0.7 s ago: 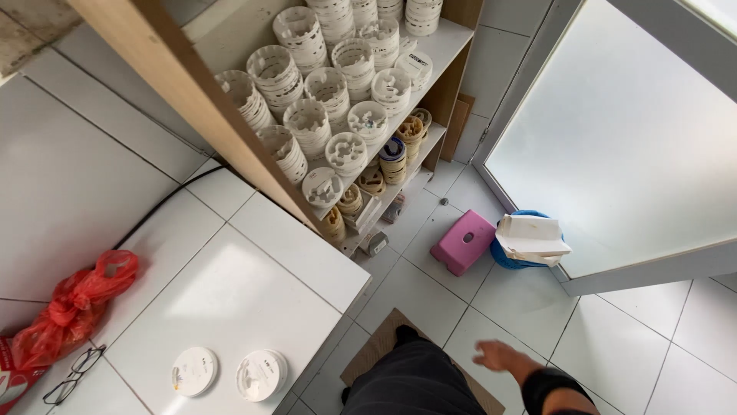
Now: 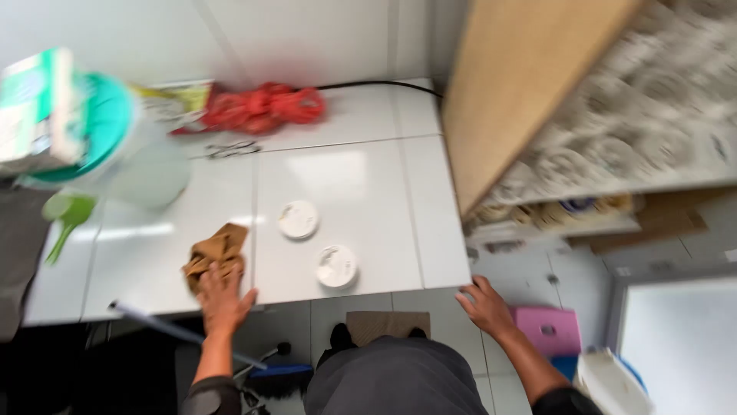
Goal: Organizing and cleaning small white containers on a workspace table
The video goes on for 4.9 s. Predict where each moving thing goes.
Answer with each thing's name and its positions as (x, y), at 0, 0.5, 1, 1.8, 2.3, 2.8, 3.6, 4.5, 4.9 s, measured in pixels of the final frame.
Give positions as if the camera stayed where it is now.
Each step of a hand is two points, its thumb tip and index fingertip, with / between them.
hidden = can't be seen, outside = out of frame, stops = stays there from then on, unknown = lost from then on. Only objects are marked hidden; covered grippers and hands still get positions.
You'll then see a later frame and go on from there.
round white disc stack with small print: (336, 266) (336, 266) (336, 266) (327, 264) (327, 264) (326, 264) (279, 221) (288, 200) (288, 200)
left hand: (255, 289)/(235, 263) (252, 295)/(230, 271) (234, 276)/(226, 270) (231, 276)/(225, 269) (230, 276)/(224, 270) (228, 277)/(221, 270) (228, 281)/(221, 273) (234, 272)/(222, 261) (246, 266)/(222, 253)
right hand: (459, 300)/(463, 290) (414, 293)/(414, 280) (340, 298)/(327, 239) (343, 288)/(327, 238) (342, 290)/(325, 239) (339, 290)/(321, 240) (295, 241)/(279, 192) (416, 214)/(428, 194) (479, 311)/(490, 289)

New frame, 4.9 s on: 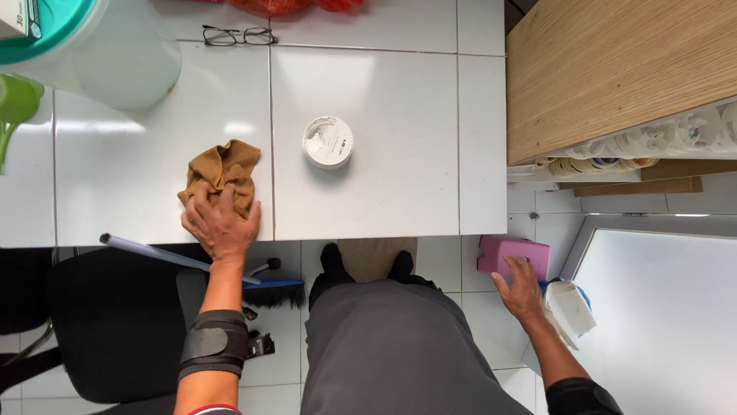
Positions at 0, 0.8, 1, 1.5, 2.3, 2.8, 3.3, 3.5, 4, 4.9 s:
brown cleaning cloth: (221, 176) (337, 196) (367, 180) (430, 165) (528, 237) (428, 180) (432, 184) (435, 183) (421, 186) (384, 164)
left hand: (256, 205)/(228, 188) (347, 221)/(342, 197) (380, 203)/(371, 175) (439, 189)/(437, 164) (524, 236)/(536, 226) (428, 199)/(429, 168) (431, 202)/(430, 176) (432, 201)/(432, 175) (423, 203)/(420, 179) (387, 183)/(372, 168)
right hand: (493, 278)/(506, 258) (502, 324)/(510, 315) (522, 317)/(528, 309) (528, 353)/(530, 351) (507, 347)/(506, 346) (526, 339)/(528, 336) (515, 371)/(518, 368) (513, 385)/(516, 383) (514, 355)/(516, 350) (716, 185)/outside

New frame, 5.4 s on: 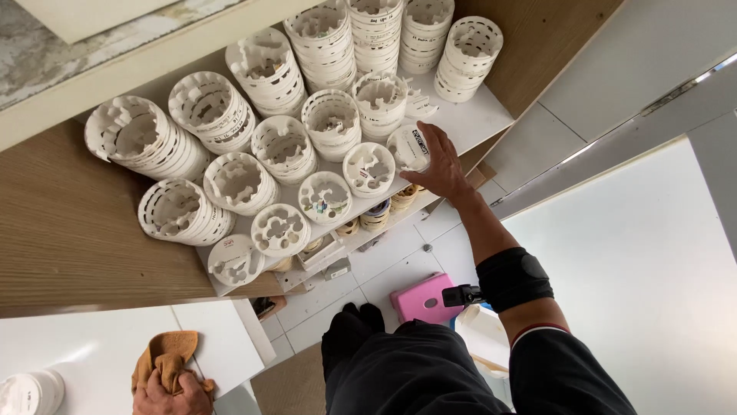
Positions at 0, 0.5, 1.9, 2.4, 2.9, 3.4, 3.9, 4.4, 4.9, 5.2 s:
brown cleaning cloth: (168, 362) (168, 368) (182, 364) (182, 362) (179, 365) (175, 359) (181, 360) stops
left hand: (192, 375)/(170, 377) (194, 378)/(172, 379) (193, 376)/(170, 377) (211, 373)/(193, 372) (210, 378)/(196, 382) (194, 372)/(174, 374) (209, 375)/(189, 376) (193, 373)/(171, 374) stops
right hand: (403, 176)/(422, 121) (406, 170)/(427, 115) (401, 171)/(425, 126) (423, 182)/(414, 124) (408, 179)/(417, 108) (406, 180)/(423, 121) (408, 183)/(424, 127) (426, 136)/(438, 149) (430, 144)/(441, 148) (432, 143)/(439, 153)

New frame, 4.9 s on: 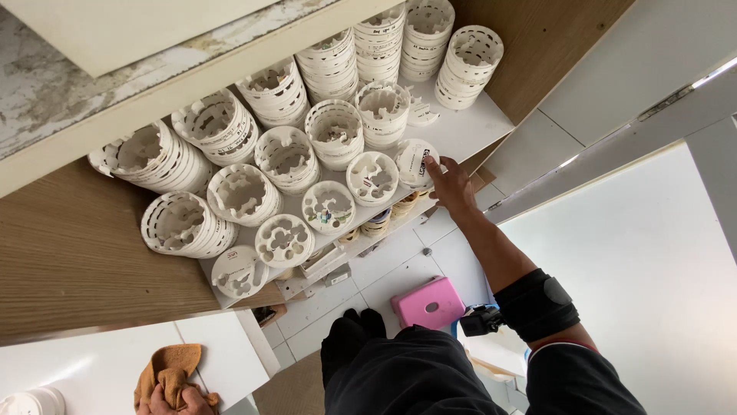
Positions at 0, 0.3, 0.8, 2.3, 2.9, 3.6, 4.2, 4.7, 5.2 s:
brown cleaning cloth: (172, 375) (173, 375) (176, 380) (168, 391) outside outside outside stops
round white disc stack with bold black lettering: (417, 163) (414, 162) (417, 164) (373, 286) (155, 362) (112, 325) (120, 320) (113, 328) (117, 326)
left hand: (183, 388)/(160, 389) (184, 387)/(164, 388) (198, 390)/(179, 393) (183, 403)/(152, 400) outside outside outside stops
right hand: (427, 157)/(437, 161) (428, 157)/(435, 166) (425, 157)/(424, 173) (374, 272)/(365, 272) (161, 355)/(168, 356) (111, 325)/(129, 319) (115, 321)/(139, 313) (110, 331)/(134, 325) (116, 327)/(143, 323)

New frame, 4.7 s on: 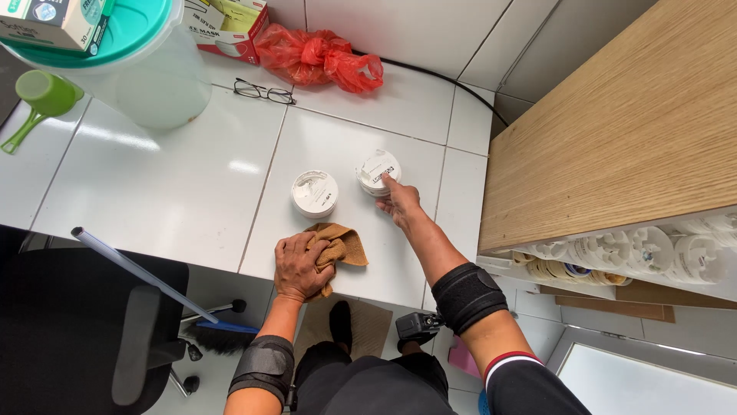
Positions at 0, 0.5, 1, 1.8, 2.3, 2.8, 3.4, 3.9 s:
round white disc stack with bold black lettering: (379, 173) (379, 174) (378, 174) (379, 174) (392, 184) (396, 177) (382, 177) (383, 176)
right hand: (384, 175)/(383, 184) (386, 176)/(386, 188) (385, 177)/(385, 189) (366, 195)/(391, 152) (379, 208)/(413, 160) (380, 192)/(418, 159) (366, 193)/(400, 156) (369, 200)/(397, 155)

